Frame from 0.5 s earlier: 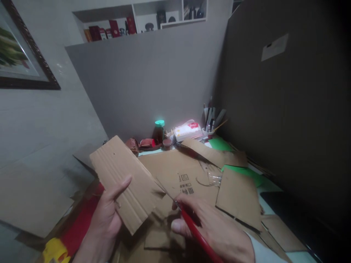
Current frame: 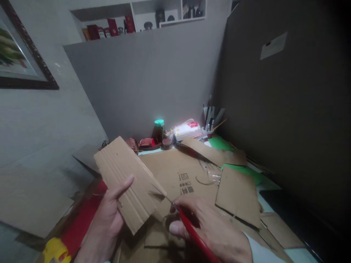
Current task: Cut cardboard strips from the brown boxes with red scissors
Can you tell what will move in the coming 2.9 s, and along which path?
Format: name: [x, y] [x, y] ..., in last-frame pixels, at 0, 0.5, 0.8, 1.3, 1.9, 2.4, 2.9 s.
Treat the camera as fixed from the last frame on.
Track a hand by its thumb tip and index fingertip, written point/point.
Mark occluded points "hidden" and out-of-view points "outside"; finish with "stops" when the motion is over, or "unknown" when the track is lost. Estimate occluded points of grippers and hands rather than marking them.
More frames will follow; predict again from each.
rectangular cardboard piece printed 700 and 800: [130, 183] [130, 183] [131, 183] [137, 187] [139, 187] [140, 191] [144, 196]
red-handled scissors: [185, 218] [187, 220] [186, 218] [186, 218] [188, 220] [189, 221] [192, 222]
left hand: [134, 180]/[135, 172] [136, 180]/[135, 172] [138, 181]/[137, 173] [144, 182]/[145, 176] [146, 183]/[146, 177] [147, 184]/[148, 180] [154, 189]/[155, 184]
right hand: [166, 225]/[178, 225] [169, 223]/[180, 227] [169, 217]/[189, 230] [168, 217]/[181, 226] [166, 216]/[184, 229] [170, 214]/[190, 234] [168, 218]/[189, 226]

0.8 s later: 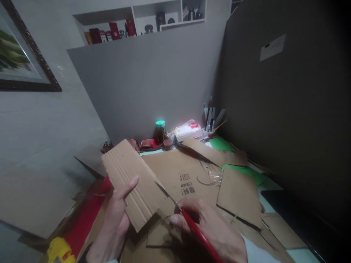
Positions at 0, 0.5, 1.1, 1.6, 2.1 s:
rectangular cardboard piece printed 700 and 800: [133, 183] [138, 187] [140, 188] [141, 191] [145, 196]
left hand: [140, 181]/[139, 174] [145, 182]/[146, 176] [148, 183]/[147, 177] [149, 184]/[149, 180] [155, 189]/[156, 184]
right hand: [171, 216]/[190, 229] [169, 216]/[182, 226] [168, 216]/[185, 228] [172, 213]/[191, 234] [170, 218]/[190, 226]

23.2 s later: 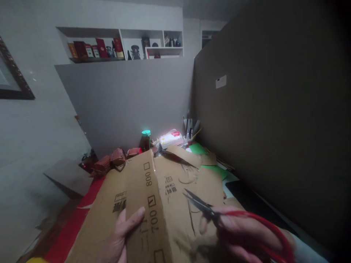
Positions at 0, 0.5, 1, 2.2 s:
rectangular cardboard piece printed 700 and 800: [146, 208] [150, 222] [152, 218] [183, 160]
red-handled scissors: [200, 174] [210, 173] [193, 169] [216, 157]
left hand: [148, 210]/[138, 198] [153, 219]/[177, 217] [126, 190]/[146, 201] [149, 201]/[138, 206]

